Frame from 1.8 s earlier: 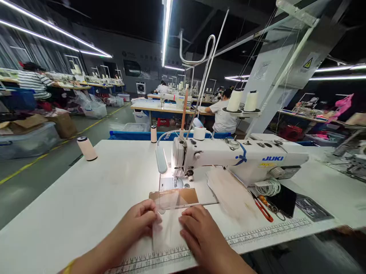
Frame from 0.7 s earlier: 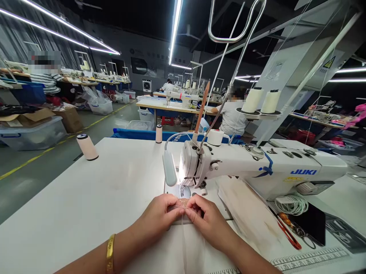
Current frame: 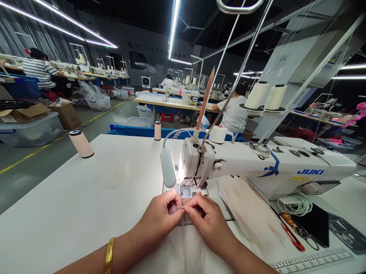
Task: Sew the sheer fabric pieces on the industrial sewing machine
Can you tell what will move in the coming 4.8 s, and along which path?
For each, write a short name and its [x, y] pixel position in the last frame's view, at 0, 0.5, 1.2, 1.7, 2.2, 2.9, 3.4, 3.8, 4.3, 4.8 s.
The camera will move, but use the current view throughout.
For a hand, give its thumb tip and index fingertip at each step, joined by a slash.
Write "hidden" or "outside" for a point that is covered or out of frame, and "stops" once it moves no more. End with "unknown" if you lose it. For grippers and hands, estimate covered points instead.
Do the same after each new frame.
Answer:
sheer fabric piece with seams: [185, 234] [185, 235] [185, 227] [185, 221] [185, 216] [183, 213] [184, 196] [184, 198] [184, 211] [185, 203]
left hand: [186, 210]/[178, 212] [189, 208]/[185, 208] [178, 200]/[179, 213] [176, 203]/[177, 212] [175, 203]/[177, 206] [175, 248]/[176, 237] [174, 207]/[176, 208] [182, 204]/[176, 214] [177, 218]/[171, 229] [178, 204]/[177, 213]
right hand: [188, 206]/[189, 216] [188, 206]/[189, 215] [187, 199]/[187, 204] [191, 201]/[182, 203] [194, 199]/[185, 198] [188, 237]/[187, 227] [194, 195]/[190, 203] [194, 197]/[193, 208] [191, 219]/[193, 229] [186, 224]/[187, 214]

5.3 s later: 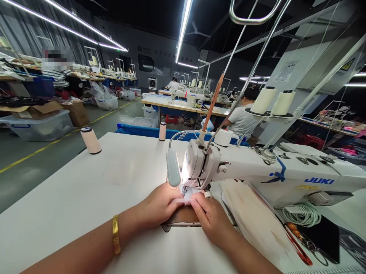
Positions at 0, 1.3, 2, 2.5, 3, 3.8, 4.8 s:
sheer fabric piece with seams: [185, 199] [185, 211] [186, 206] [184, 202] [184, 198] [184, 208] [185, 212]
left hand: [185, 200]/[178, 214] [174, 215]/[181, 224] [173, 212]/[179, 217] [174, 201]/[178, 209] [176, 195]/[177, 203] [175, 209]/[173, 218] [176, 211]/[179, 213]
right hand: [194, 200]/[192, 211] [191, 220]/[190, 227] [194, 213]/[185, 214] [195, 208]/[186, 210] [195, 203]/[186, 201] [201, 212]/[192, 218] [199, 215]/[189, 217]

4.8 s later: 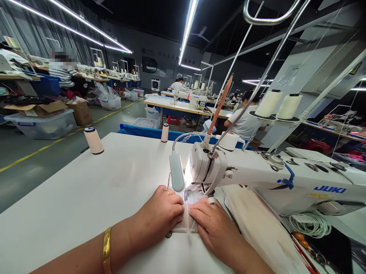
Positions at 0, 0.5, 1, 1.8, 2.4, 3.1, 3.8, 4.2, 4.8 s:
sheer fabric piece with seams: [187, 217] [187, 213] [187, 209] [186, 198] [180, 209] [177, 240] [183, 238] [184, 237] [186, 237]
left hand: [178, 215]/[181, 218] [174, 220]/[180, 231] [173, 221]/[180, 228] [175, 202]/[178, 210] [177, 199]/[167, 213] [171, 219]/[170, 215] [185, 216]/[183, 222] [186, 211]/[181, 218] [189, 214]/[183, 215]
right hand: [201, 220]/[191, 223] [201, 219]/[187, 219] [200, 221]/[187, 223] [203, 212]/[187, 201] [195, 213]/[182, 209] [193, 226]/[182, 232] [186, 216]/[187, 213] [189, 212]/[189, 213] [193, 211]/[194, 221]

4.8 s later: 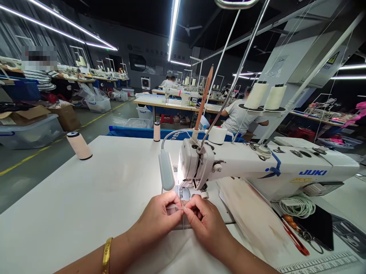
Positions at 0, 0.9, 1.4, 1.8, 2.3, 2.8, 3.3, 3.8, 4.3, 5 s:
sheer fabric piece with seams: [182, 234] [182, 238] [181, 236] [182, 230] [181, 220] [182, 214] [180, 210] [181, 199] [182, 211] [182, 206]
left hand: [184, 211]/[178, 213] [185, 216]/[184, 208] [179, 211]/[174, 217] [176, 204]/[175, 219] [174, 206]/[179, 214] [176, 204]/[180, 208] [168, 219]/[168, 226] [176, 201]/[178, 212] [168, 220]/[170, 227] [172, 212]/[175, 219]
right hand: [188, 207]/[189, 217] [187, 211]/[187, 217] [187, 210]/[188, 216] [187, 203]/[188, 209] [194, 204]/[183, 206] [193, 202]/[182, 200] [191, 215]/[186, 224] [190, 200]/[188, 207] [194, 215]/[191, 226] [197, 212]/[183, 214]

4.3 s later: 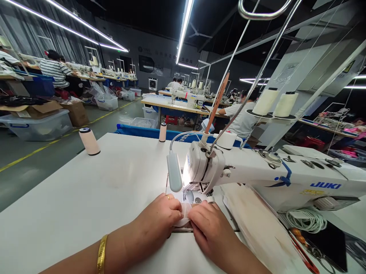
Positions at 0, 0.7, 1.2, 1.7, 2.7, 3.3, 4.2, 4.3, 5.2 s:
sheer fabric piece with seams: [185, 213] [185, 208] [184, 203] [182, 202] [188, 203] [187, 205] [188, 205] [186, 208] [190, 198]
left hand: [171, 221]/[173, 228] [175, 213]/[178, 221] [175, 203]/[175, 213] unknown
right hand: [198, 218]/[194, 229] [200, 216]/[186, 216] [200, 210]/[185, 207] [199, 210]/[185, 207] [198, 218]/[188, 224] [196, 218]/[189, 223] [195, 217]/[193, 228] [196, 220]/[194, 229] [195, 205]/[189, 211]

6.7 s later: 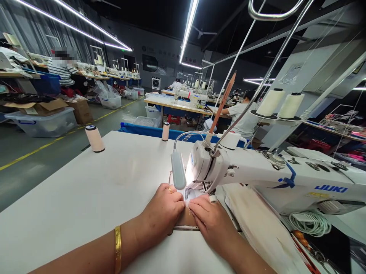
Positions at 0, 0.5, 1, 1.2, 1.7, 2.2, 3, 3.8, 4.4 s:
sheer fabric piece with seams: [190, 196] [183, 195] [173, 192] [163, 200] [116, 250] [118, 175] [128, 174] [133, 174] [137, 175]
left hand: [176, 208]/[179, 214] [181, 181]/[180, 184] [169, 175]/[167, 173] [160, 185]/[161, 179] [99, 248]/[118, 237] [108, 158]/[108, 161] [121, 171]/[124, 159] unknown
right hand: [196, 208]/[186, 211] [196, 205]/[186, 197] [195, 212]/[183, 208] [184, 226]/[168, 220] [131, 254]/[142, 228] [131, 154]/[139, 154] [139, 161]/[143, 151] [153, 200]/[151, 192] [272, 215]/[267, 218]

